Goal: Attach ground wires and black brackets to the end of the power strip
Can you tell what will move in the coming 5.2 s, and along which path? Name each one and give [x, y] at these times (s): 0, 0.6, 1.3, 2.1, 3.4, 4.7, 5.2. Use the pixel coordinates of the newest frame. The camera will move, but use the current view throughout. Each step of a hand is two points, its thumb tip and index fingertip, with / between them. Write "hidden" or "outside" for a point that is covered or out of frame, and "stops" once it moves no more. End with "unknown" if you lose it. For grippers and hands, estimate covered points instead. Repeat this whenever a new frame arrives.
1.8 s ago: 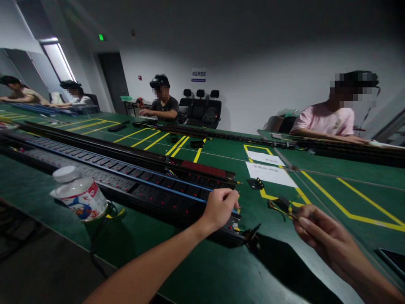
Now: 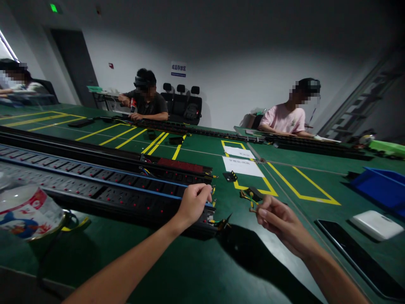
short yellow-green ground wire: [253, 208] [250, 233] [241, 231] [244, 235] [226, 194] [217, 194] [215, 201]
left hand: [211, 188]/[209, 204] [232, 213]/[230, 218] [248, 240]/[243, 232] [236, 229]/[238, 229] [221, 193]/[222, 195] [213, 192]/[215, 192] [209, 196]/[212, 196]
right hand: [257, 213]/[265, 218] [249, 223]/[255, 226] [246, 233]/[247, 230] [244, 229]/[248, 224] [247, 201]/[251, 214] [251, 198]/[257, 212] [249, 199]/[254, 213]

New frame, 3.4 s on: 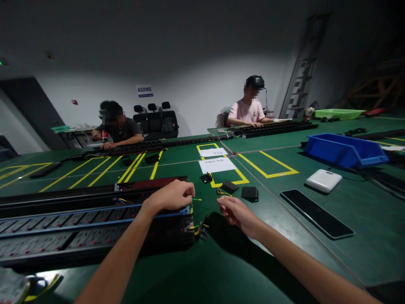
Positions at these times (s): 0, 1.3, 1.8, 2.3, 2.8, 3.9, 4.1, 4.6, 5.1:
short yellow-green ground wire: [196, 199] [190, 202] [193, 209] stops
left hand: [191, 200]/[192, 202] [184, 201]/[186, 201] [186, 206]/[188, 205] [185, 209]/[188, 208] [186, 209]/[188, 208] [186, 208]/[191, 208] [187, 208]/[192, 208] [191, 206]/[192, 207] [192, 205]/[193, 205]

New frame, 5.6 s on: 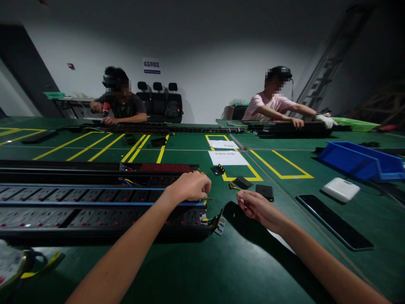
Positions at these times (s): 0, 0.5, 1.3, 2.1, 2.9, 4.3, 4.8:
black bracket module with short wires: [242, 183] [242, 183] [242, 183] [242, 181] [241, 183] [244, 194] [244, 195]
left hand: [205, 197]/[207, 194] [209, 189]/[205, 189] [201, 181]/[196, 188] stops
right hand: [234, 192]/[241, 201] [235, 192]/[240, 201] [233, 196]/[234, 195] [249, 184]/[247, 180] [258, 179]/[254, 179] [249, 189]/[243, 183] [248, 189]/[243, 183]

